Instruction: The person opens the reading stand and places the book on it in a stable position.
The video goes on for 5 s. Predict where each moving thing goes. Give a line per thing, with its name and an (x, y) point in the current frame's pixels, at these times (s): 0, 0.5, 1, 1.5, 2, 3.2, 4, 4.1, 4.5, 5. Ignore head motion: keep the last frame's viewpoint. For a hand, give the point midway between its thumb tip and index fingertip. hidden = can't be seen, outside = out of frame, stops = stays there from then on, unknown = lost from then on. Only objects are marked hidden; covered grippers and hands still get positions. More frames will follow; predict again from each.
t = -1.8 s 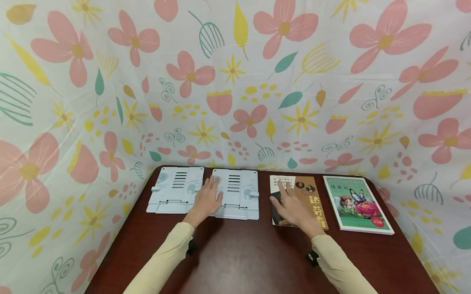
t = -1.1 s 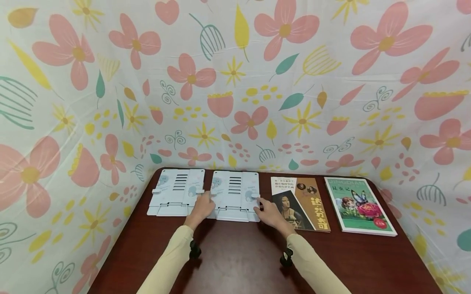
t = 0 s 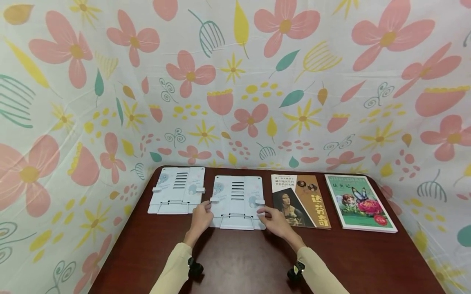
white folding reading stand: (237, 202) (239, 209) (240, 215) (240, 214) (240, 215) (240, 214) (240, 214) (240, 214) (240, 214) (241, 210)
left hand: (217, 207) (218, 214) (218, 218) (223, 198) (224, 197) (224, 198) (222, 196) (222, 195) (222, 193) (221, 184)
right hand: (266, 215) (268, 224) (270, 232) (264, 237) (265, 238) (266, 239) (277, 214) (280, 208) (276, 205) (277, 195)

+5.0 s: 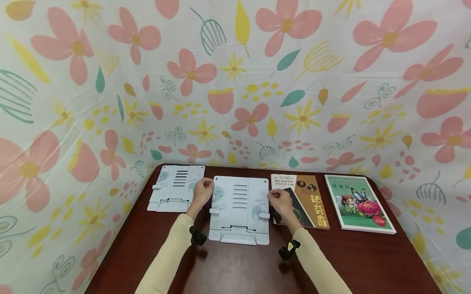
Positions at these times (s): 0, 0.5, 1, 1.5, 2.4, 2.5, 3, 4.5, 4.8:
white folding reading stand: (240, 209) (239, 210) (239, 214) (239, 220) (240, 226) (239, 225) (235, 223) (229, 224) (229, 224)
left hand: (221, 183) (217, 183) (214, 193) (212, 204) (211, 214) (211, 211) (210, 192) (225, 184) (224, 214)
right hand: (276, 195) (279, 185) (281, 195) (284, 206) (285, 219) (284, 220) (266, 232) (259, 242) (263, 247)

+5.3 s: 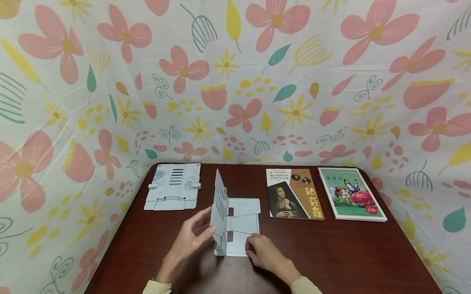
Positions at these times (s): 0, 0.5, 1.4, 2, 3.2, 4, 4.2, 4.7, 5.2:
white folding reading stand: (225, 219) (224, 219) (236, 218) (241, 216) (242, 215) (238, 217) (238, 217) (234, 212) (235, 202)
left hand: (221, 217) (222, 217) (247, 218) (257, 220) (260, 221) (247, 184) (249, 180) (231, 179) (225, 180)
right hand: (255, 251) (258, 233) (260, 232) (261, 232) (261, 231) (245, 246) (244, 241) (252, 239) (265, 219)

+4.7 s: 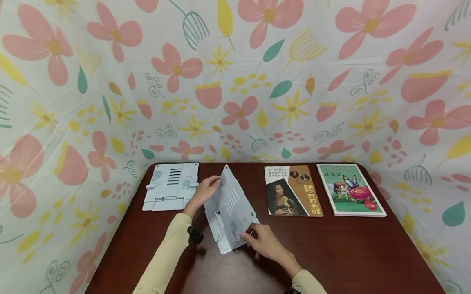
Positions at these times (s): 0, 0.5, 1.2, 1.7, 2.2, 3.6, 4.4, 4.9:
white folding reading stand: (231, 211) (231, 200) (233, 188) stops
green book with butterfly cover: (350, 189) (350, 189) (350, 189) (350, 189) (350, 189) (354, 210) (348, 210) (312, 184)
left hand: (229, 178) (222, 179) (217, 182) (218, 181) (281, 193) unknown
right hand: (250, 237) (262, 217) (270, 190) (281, 189) (367, 199) (387, 237) (371, 221) (341, 191)

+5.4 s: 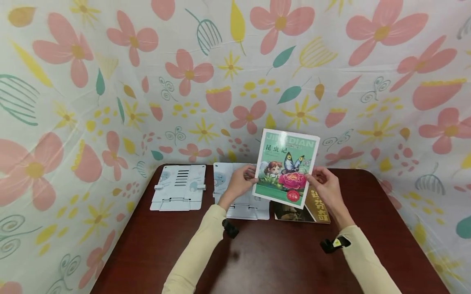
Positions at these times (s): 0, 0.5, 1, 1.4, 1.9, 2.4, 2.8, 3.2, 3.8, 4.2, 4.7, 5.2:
white folding reading stand: (240, 192) (240, 192) (240, 192) (240, 192) (240, 192) (240, 192) (240, 192) (243, 193) (243, 186) (243, 179) stops
green book with butterfly cover: (286, 168) (258, 161) (247, 166) (242, 166) (241, 174) (242, 180) (243, 182) (242, 182) (243, 175) (243, 169) stops
left hand: (265, 174) (242, 171) (233, 177) (230, 179) (228, 185) (228, 192) (226, 192) (223, 205) (229, 201) (230, 195) (229, 192) (176, 189)
right hand: (315, 173) (287, 163) (277, 168) (273, 165) (271, 174) (271, 182) (273, 186) (275, 209) (267, 205) (266, 197) (266, 197) (233, 204)

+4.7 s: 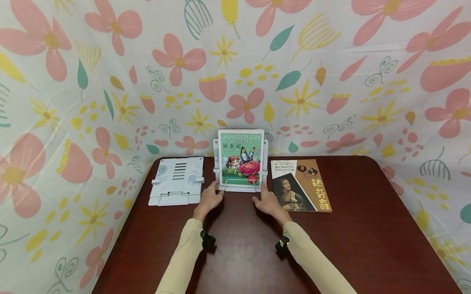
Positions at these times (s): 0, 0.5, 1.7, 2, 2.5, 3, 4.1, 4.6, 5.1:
white folding reading stand: (177, 180) (178, 180) (197, 213) (203, 223) (216, 226) (228, 223) (251, 223) stops
left hand: (228, 186) (173, 184) (179, 233) (183, 243) (193, 240) (205, 233) (227, 212) (231, 205) (232, 205)
right hand: (266, 190) (232, 197) (236, 214) (244, 223) (255, 231) (267, 236) (284, 250) (280, 252) (279, 252)

